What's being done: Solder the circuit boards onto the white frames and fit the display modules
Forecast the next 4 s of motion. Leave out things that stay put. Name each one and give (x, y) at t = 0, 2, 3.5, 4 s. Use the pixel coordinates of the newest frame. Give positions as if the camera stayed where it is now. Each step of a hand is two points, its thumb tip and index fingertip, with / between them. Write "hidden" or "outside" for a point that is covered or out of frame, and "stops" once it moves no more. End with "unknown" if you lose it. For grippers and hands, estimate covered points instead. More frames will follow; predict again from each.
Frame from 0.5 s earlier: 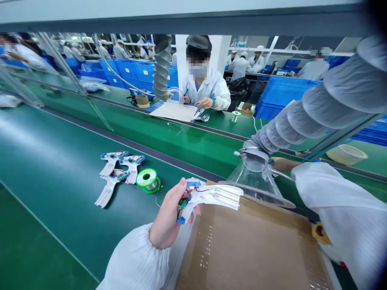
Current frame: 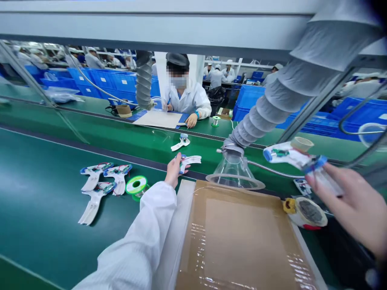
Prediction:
white frame with circuit board: (189, 162) hidden (330, 185) (330, 185)
white frame with circuit board: (296, 159) (160, 174) stops
white frame with blue display: (181, 143) (197, 201) (263, 236) (264, 240)
left hand: (181, 150)/(182, 156) (207, 205)/(212, 200) (261, 247)/(264, 233) (260, 251)/(271, 244)
right hand: (305, 175)/(307, 161) (274, 267)/(261, 242) (278, 255)/(274, 232) (278, 247)/(272, 245)

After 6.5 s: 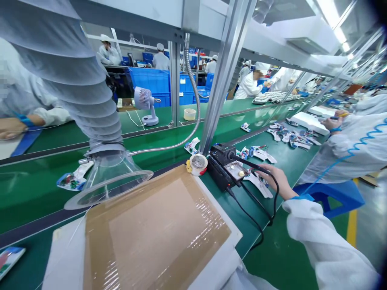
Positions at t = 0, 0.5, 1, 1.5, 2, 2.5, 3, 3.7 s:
white frame with blue display: (260, 182) (224, 203) (138, 253) (147, 242) (152, 240) (158, 243) (155, 250) (151, 259)

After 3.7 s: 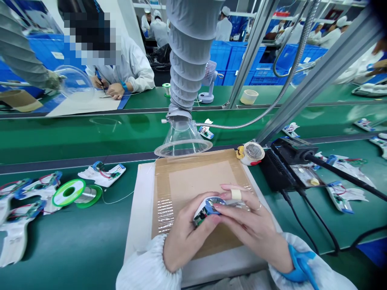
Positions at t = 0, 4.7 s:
white frame with blue display: (209, 209) (275, 126)
white frame with circuit board: (42, 188) (132, 93)
left hand: (220, 212)/(223, 197) (140, 105)/(137, 98)

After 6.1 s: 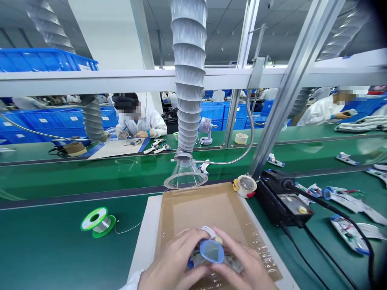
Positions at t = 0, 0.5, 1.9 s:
white frame with blue display: (209, 250) (207, 226) (206, 219)
left hand: (211, 266)/(213, 245) (206, 235)/(208, 219) (205, 226)/(207, 212)
right hand: (214, 268)/(212, 230) (215, 237)/(209, 215) (213, 224)/(207, 212)

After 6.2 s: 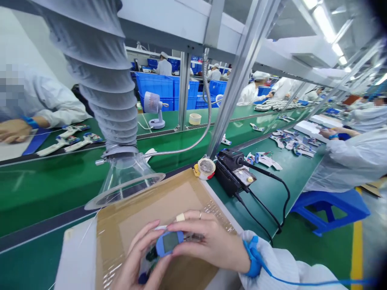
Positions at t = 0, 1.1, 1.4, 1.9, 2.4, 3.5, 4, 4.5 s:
white frame with blue display: (166, 244) (168, 244) (163, 245) (166, 250) (165, 253) (91, 184) (101, 172) (101, 172)
white frame with blue display: hidden hidden hidden hidden hidden (64, 172) (64, 209) outside
right hand: (173, 264)/(165, 231) (180, 235)/(176, 238) (183, 255)/(175, 248) (185, 244)/(170, 247) (184, 247)/(165, 249) unknown

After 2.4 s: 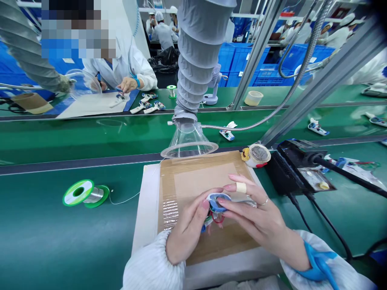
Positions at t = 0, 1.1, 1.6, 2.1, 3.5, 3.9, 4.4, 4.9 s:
white frame with blue display: (216, 205) (161, 134) (169, 127) stops
white frame with blue display: hidden (142, 123) (145, 148) (150, 198) (199, 199) (202, 198) (208, 197) (209, 203)
left hand: (210, 202)/(223, 191) (157, 126)/(151, 125) unknown

